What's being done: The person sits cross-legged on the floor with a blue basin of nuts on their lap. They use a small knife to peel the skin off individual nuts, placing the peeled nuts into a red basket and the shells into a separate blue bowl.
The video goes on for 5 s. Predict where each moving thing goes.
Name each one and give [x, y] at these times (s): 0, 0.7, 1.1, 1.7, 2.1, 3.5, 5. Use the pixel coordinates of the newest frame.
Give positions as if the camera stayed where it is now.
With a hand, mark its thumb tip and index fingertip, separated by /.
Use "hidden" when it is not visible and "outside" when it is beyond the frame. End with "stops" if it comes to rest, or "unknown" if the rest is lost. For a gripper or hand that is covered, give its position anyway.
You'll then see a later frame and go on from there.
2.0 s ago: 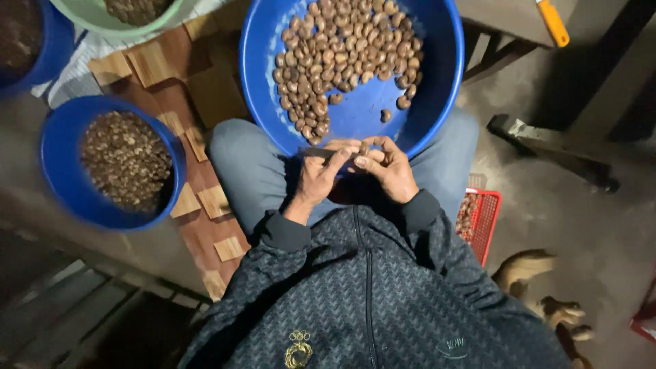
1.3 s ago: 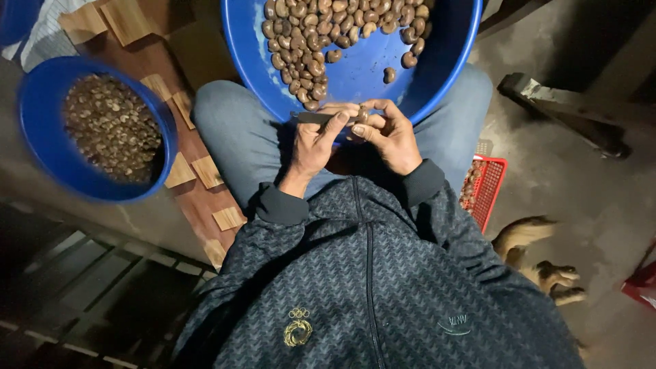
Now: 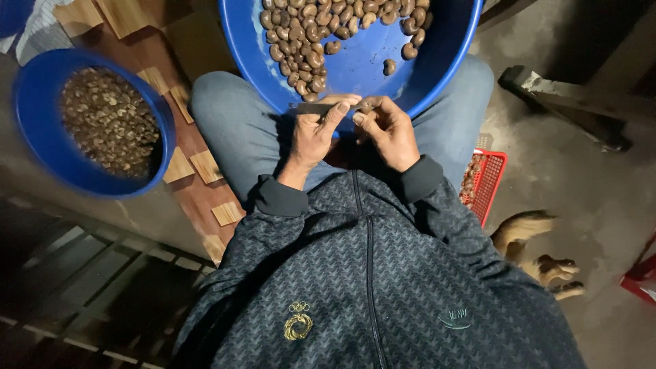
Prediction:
right hand: [356, 117]/[361, 109] [354, 115]/[356, 109] [352, 117]/[356, 103] [358, 114]/[366, 108] [364, 110]/[371, 105] [368, 107]/[372, 93] [356, 117]/[364, 99]

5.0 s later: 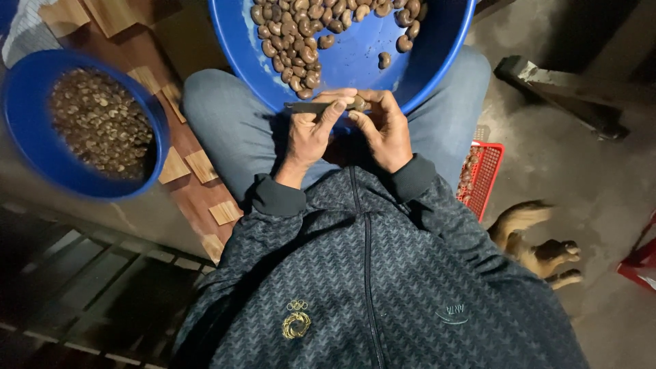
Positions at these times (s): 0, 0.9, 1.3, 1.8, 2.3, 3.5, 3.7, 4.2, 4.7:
small knife: [314, 107] [311, 101] [310, 92] [309, 96] [304, 101] [335, 115] [330, 116] [323, 118] [325, 114]
brown cashew nut: [358, 104] [429, 86] hidden hidden hidden hidden hidden hidden hidden
brown cashew nut: [384, 60] [384, 60] [384, 60] [384, 60] hidden [372, 105] stops
left hand: [342, 103]/[352, 101] [334, 95]/[344, 94] [325, 88]/[336, 83] [325, 92]/[335, 89] [321, 100]/[328, 93] [360, 110]/[367, 102] [356, 112]/[364, 102] [354, 113]/[363, 105] [350, 108]/[359, 102]
right hand: [351, 114]/[359, 96] [424, 94]/[431, 80] [497, 156]/[502, 157] [517, 61]/[535, 38] [381, 47]/[385, 44] [367, 119]/[377, 104] [366, 119]/[376, 107] [363, 115]/[369, 104] [367, 116]/[375, 100]

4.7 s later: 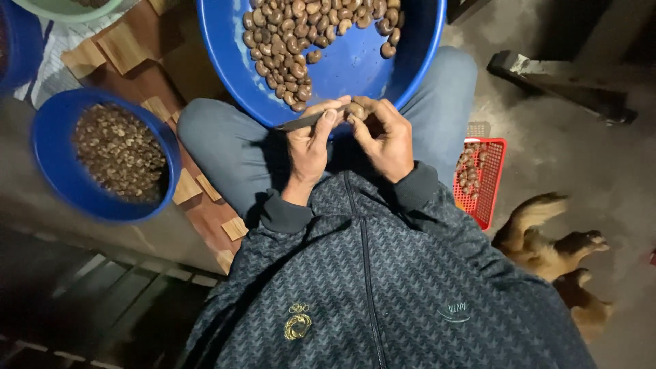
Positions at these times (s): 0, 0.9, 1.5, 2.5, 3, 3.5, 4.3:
small knife: [309, 120] [323, 127] [313, 126] [313, 126] [308, 121] stops
left hand: [332, 112]/[340, 105] [348, 121]/[355, 114] [339, 118]/[346, 114] [339, 120]/[345, 114] [331, 114]/[340, 109] stops

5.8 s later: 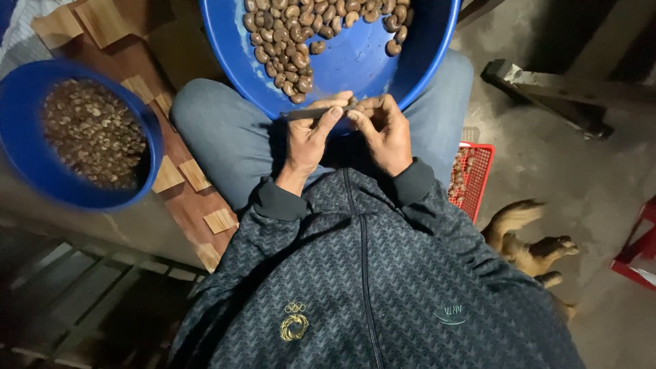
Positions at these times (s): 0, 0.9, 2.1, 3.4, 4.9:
small knife: [313, 113] [311, 112] [310, 105] [291, 105] [315, 115]
brown cashew nut: [354, 106] [355, 105] [427, 104] hidden hidden
brown cashew nut: [393, 47] [393, 47] [393, 47] hidden [353, 102]
left hand: [339, 107]/[346, 102] [340, 106]/[346, 103] [330, 99]/[339, 96] [310, 102]/[318, 93] [342, 111]/[348, 106]
right hand: [352, 114]/[360, 109] [353, 112]/[354, 112] [428, 103]/[422, 102] [383, 44]/[383, 35] [358, 110]/[357, 91]

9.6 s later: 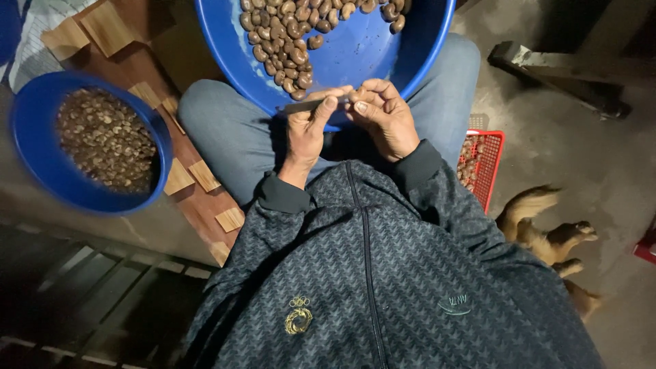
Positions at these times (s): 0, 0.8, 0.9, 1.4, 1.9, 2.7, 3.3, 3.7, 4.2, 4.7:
right hand: [358, 103]/[366, 87] [357, 101]/[353, 97] [356, 101]/[354, 96] [352, 103]/[352, 94] [364, 96]/[351, 99] [355, 101]/[348, 98] [352, 103]/[351, 92] [353, 106]/[352, 95] stops

